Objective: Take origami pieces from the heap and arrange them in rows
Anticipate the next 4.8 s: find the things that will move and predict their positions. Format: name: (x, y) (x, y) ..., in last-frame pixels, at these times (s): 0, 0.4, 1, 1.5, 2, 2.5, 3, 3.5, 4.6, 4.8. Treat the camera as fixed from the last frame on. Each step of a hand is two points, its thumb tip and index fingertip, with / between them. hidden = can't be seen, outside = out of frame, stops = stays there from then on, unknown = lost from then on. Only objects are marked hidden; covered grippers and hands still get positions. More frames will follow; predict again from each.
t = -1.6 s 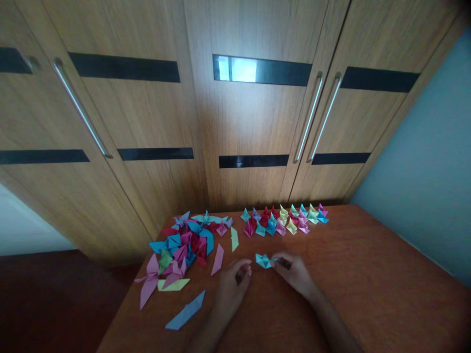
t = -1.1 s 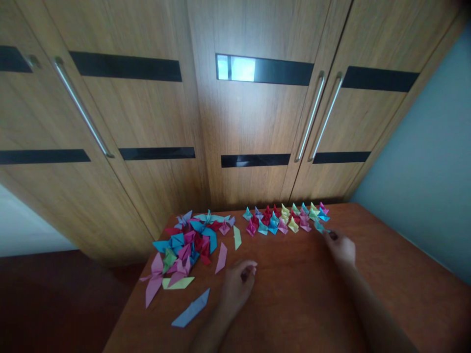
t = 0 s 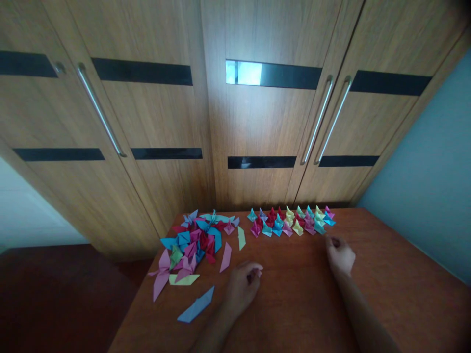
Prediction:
red origami boat: (210, 256) (210, 256) (210, 256) (223, 257) (238, 258) (254, 259) (264, 272) (327, 231) (330, 229) (330, 230)
left hand: (258, 273)/(265, 272) (229, 262)/(235, 255) (207, 255)/(210, 249) (214, 261)/(216, 255) (211, 255)/(212, 257) (242, 256)/(243, 255) (253, 269)/(257, 267) stops
right hand: (328, 238)/(328, 239) (307, 245)/(305, 245) (307, 244)/(305, 246) (307, 243)/(305, 246) (307, 244)/(305, 245) (297, 250)/(295, 252) (272, 271)/(271, 274) (336, 240)/(334, 240) (333, 234)/(338, 236) (333, 234)/(337, 236)

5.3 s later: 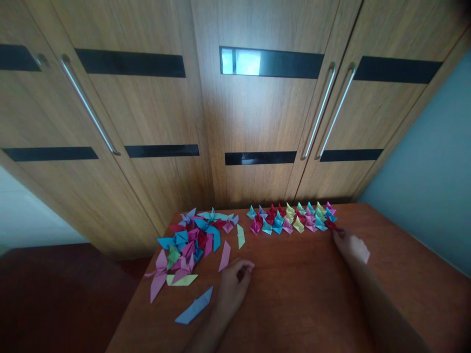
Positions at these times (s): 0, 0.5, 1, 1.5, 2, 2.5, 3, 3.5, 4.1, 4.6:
magenta origami boat: (194, 235) (194, 235) (194, 235) (202, 234) (211, 233) (261, 268) (267, 267) (353, 222) (341, 224) (341, 224)
left hand: (250, 268)/(257, 269) (238, 264)/(245, 258) (197, 232)/(197, 229) (198, 232)/(199, 233) (210, 229)/(210, 231) (252, 257)/(250, 267) (258, 268)/(256, 274) (257, 267)/(256, 277) stops
right hand: (334, 231)/(339, 230) (309, 241)/(307, 243) (303, 244)/(301, 248) (303, 244)/(301, 248) (302, 244)/(301, 248) (282, 261)/(278, 266) (277, 268)/(274, 270) (355, 228)/(357, 230) (345, 230)/(348, 231) (345, 229)/(349, 231)

